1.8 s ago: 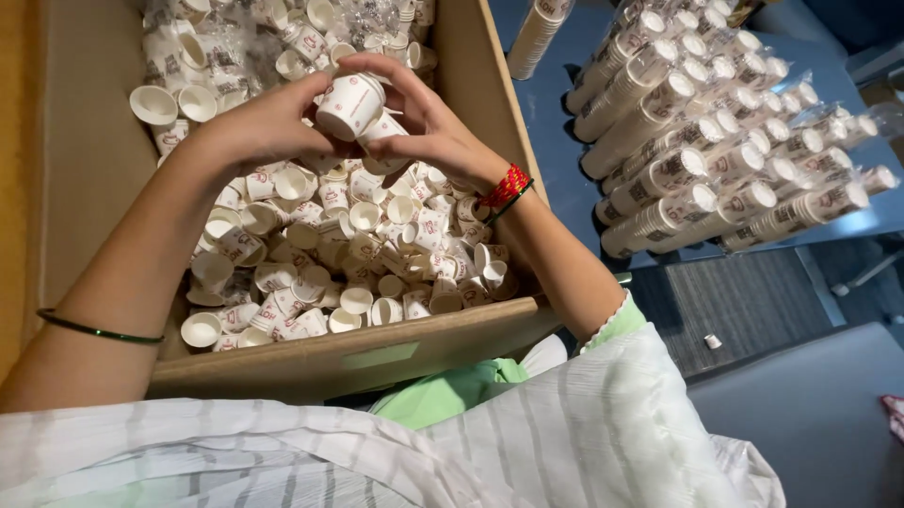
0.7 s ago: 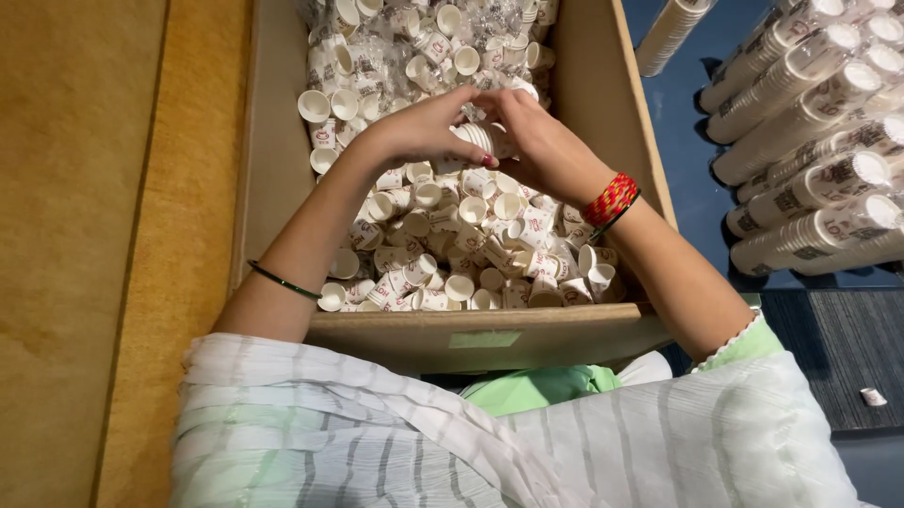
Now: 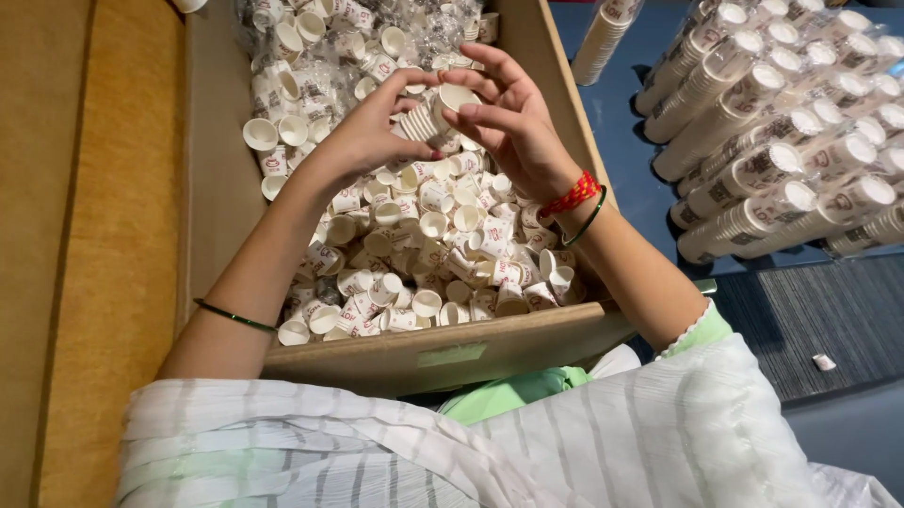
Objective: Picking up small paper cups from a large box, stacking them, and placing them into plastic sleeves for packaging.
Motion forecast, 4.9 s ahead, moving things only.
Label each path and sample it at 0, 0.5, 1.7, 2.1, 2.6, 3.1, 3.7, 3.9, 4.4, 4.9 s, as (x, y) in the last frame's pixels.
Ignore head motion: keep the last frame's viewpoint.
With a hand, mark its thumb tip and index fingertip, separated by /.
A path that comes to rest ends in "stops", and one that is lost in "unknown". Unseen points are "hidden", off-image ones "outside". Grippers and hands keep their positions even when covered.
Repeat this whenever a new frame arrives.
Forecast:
tall stack of paper cups: (421, 120) hidden (408, 161) (451, 163) (385, 180) (401, 199) (421, 168) (395, 151) (410, 159) (427, 167)
small white paper cup: hidden hidden hidden hidden hidden (435, 207) (446, 136) (439, 117) hidden hidden
left hand: (440, 158)/(433, 86) (389, 153)/(407, 109) (421, 192)/(419, 138) (473, 184)/(452, 127) (376, 215)/(380, 172) (375, 220)/(392, 185) (425, 206)/(446, 135) (406, 188)/(420, 127) (409, 199)/(435, 129) (409, 218)/(466, 156)
right hand: (468, 111)/(469, 47) (445, 185)/(441, 166) (464, 120)/(461, 121) (466, 105)/(471, 93) (440, 236)/(424, 224) (444, 193)/(434, 184) (440, 160)/(435, 122) (458, 117)/(461, 74) (451, 174)/(452, 151) (473, 289)/(446, 270)

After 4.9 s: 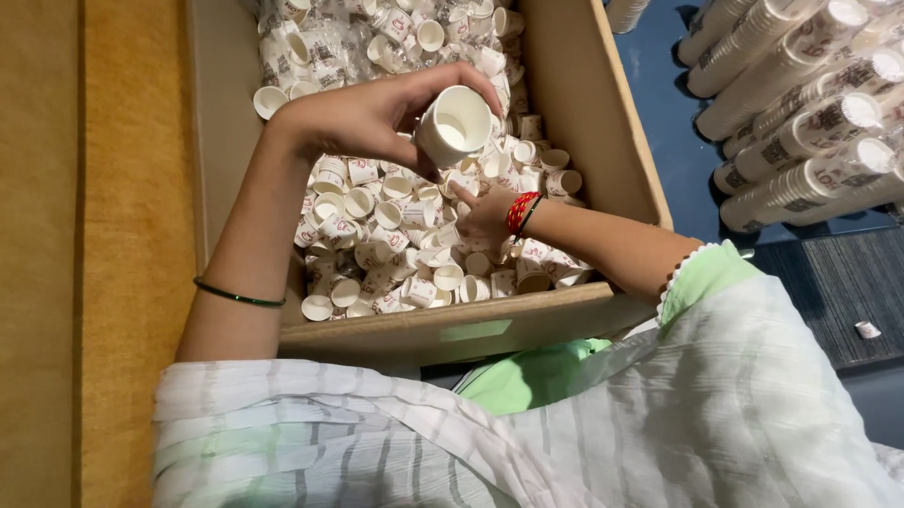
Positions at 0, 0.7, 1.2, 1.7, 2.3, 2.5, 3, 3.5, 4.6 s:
tall stack of paper cups: (452, 127) (403, 96) (413, 114) (457, 112) (396, 137) (385, 131) (405, 120) (402, 139) (417, 149)
small white paper cup: hidden (492, 89) (476, 105) hidden hidden hidden hidden hidden hidden
small white paper cup: hidden hidden hidden hidden hidden hidden (449, 105) (479, 125) hidden
left hand: (431, 183)/(495, 114) (375, 97)/(401, 70) (399, 145)/(439, 78) (436, 152)/(479, 68) (374, 135)/(388, 125) (360, 134)/(375, 118) (389, 160)/(406, 98) (375, 157)/(392, 125) (396, 178)/(427, 132)
right hand: (497, 258)/(468, 237) (461, 103)/(460, 102) (474, 64)/(476, 80) (506, 46)/(456, 77) (494, 256)/(468, 243) (484, 224)/(464, 207) (475, 62)/(459, 55) (481, 67)/(476, 82) (452, 194)/(439, 185)

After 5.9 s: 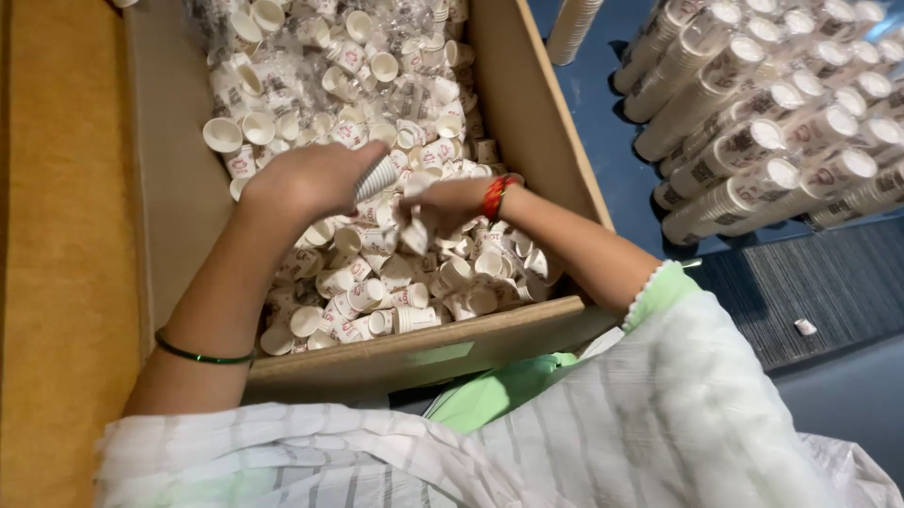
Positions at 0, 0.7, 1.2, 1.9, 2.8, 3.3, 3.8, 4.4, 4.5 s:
tall stack of paper cups: (374, 178) (368, 133) (385, 129) (419, 147) (406, 131) (375, 170) (363, 180) (361, 170) (362, 165)
few nested paper cups: hidden (433, 101) (465, 65) (455, 62) (429, 65) hidden hidden hidden hidden
small white paper cup: hidden hidden (409, 63) (397, 88) hidden hidden hidden hidden hidden
short stack of paper cups: hidden hidden hidden hidden hidden hidden hidden (417, 184) (419, 149)
left hand: (347, 196)/(372, 167) (356, 178)/(378, 94) (380, 168)/(361, 76) (403, 195)/(408, 137) (397, 194)/(398, 61) (373, 189)/(355, 154) (344, 219)/(348, 145) (322, 220)/(351, 145) (322, 207)/(348, 142)
right hand: (437, 245)/(407, 221) (417, 127)/(417, 72) (451, 69)/(444, 30) (429, 92)/(434, 35) (456, 54)/(434, 54) (426, 119)/(425, 137) (430, 241)/(409, 218) (419, 194)/(407, 106) (423, 159)/(428, 68)

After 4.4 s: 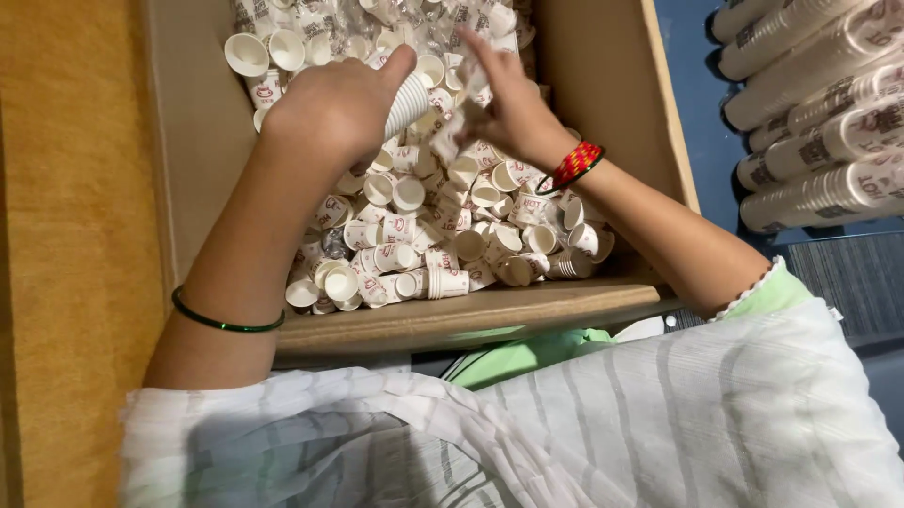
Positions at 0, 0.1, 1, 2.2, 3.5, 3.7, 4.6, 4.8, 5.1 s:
tall stack of paper cups: (403, 103) (406, 99) (434, 28) (833, 284) (878, 282) stops
clear plastic sleeve: hidden hidden hidden hidden hidden outside outside (724, 506) (832, 345)
short stack of paper cups: (458, 127) (469, 87) hidden hidden hidden hidden hidden hidden hidden
left hand: (352, 156)/(393, 71) (353, 141)/(390, 66) (439, 16)/outside (433, 149)/(416, 90) outside outside outside/(764, 506) (734, 454)/(759, 419) (784, 227)/(775, 226)
right hand: (458, 139)/(461, 31) (470, 99)/outside (437, 102)/(444, 14) (697, 250)/(741, 220) (707, 350)/(720, 348) (729, 375)/(740, 373) (776, 504)/outside (751, 432)/(763, 420) (820, 311)/(872, 292)

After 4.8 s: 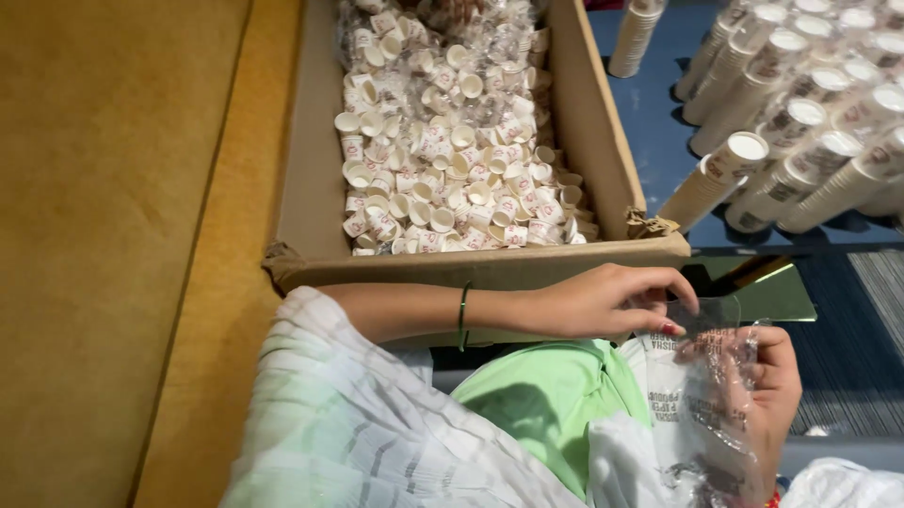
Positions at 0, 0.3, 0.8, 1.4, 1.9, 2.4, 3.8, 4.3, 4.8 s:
tall stack of paper cups: (710, 181) (710, 181) (710, 181) (734, 178) (735, 298) (642, 355) (658, 282) (633, 328) (622, 346)
clear plastic sleeve: (699, 409) (776, 264) (758, 134) (768, 186) (767, 317) (674, 368) (680, 329) (664, 353) (641, 358)
left hand: (671, 333)/(693, 308) (698, 179)/(699, 185) (707, 159)/(702, 160) (689, 205)/(692, 200) (793, 241)/(794, 223) (741, 313)/(750, 287) (683, 280)/(690, 248) (677, 309)/(691, 301) (678, 292)/(682, 300)
right hand: (719, 347)/(730, 337) (747, 234)/(781, 209) (766, 183)/(773, 173) (698, 220)/(727, 214) (817, 284)/(858, 290) (760, 372)/(744, 362) unknown

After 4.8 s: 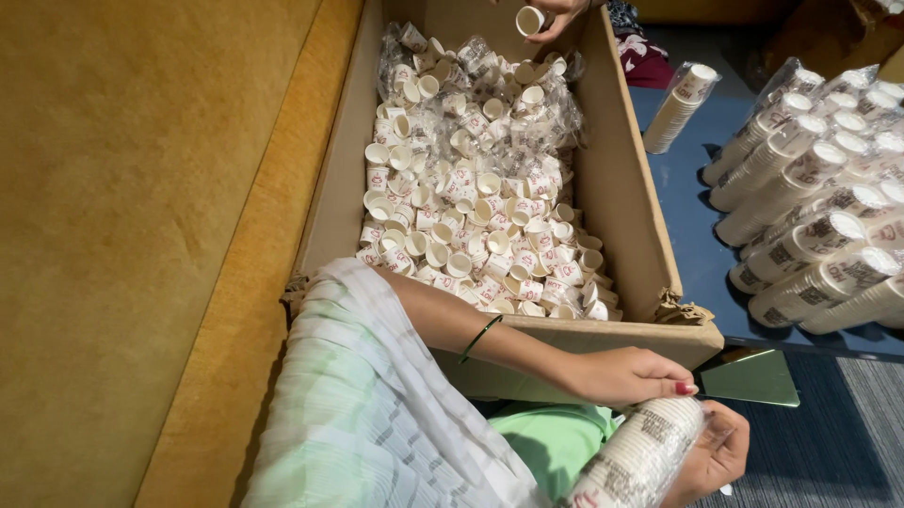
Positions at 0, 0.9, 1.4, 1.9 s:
tall stack of paper cups: (638, 457) (626, 473) (599, 480) (654, 485)
clear plastic sleeve: (638, 457) (626, 474) (599, 480) (653, 485)
left hand: (681, 394)/(684, 402) (679, 406)/(689, 408) (684, 448)/(675, 425) (673, 389)/(680, 395)
right hand: (716, 484)/(690, 479) (718, 454)/(708, 452) (695, 432)/(697, 429) (669, 425)/(714, 456)

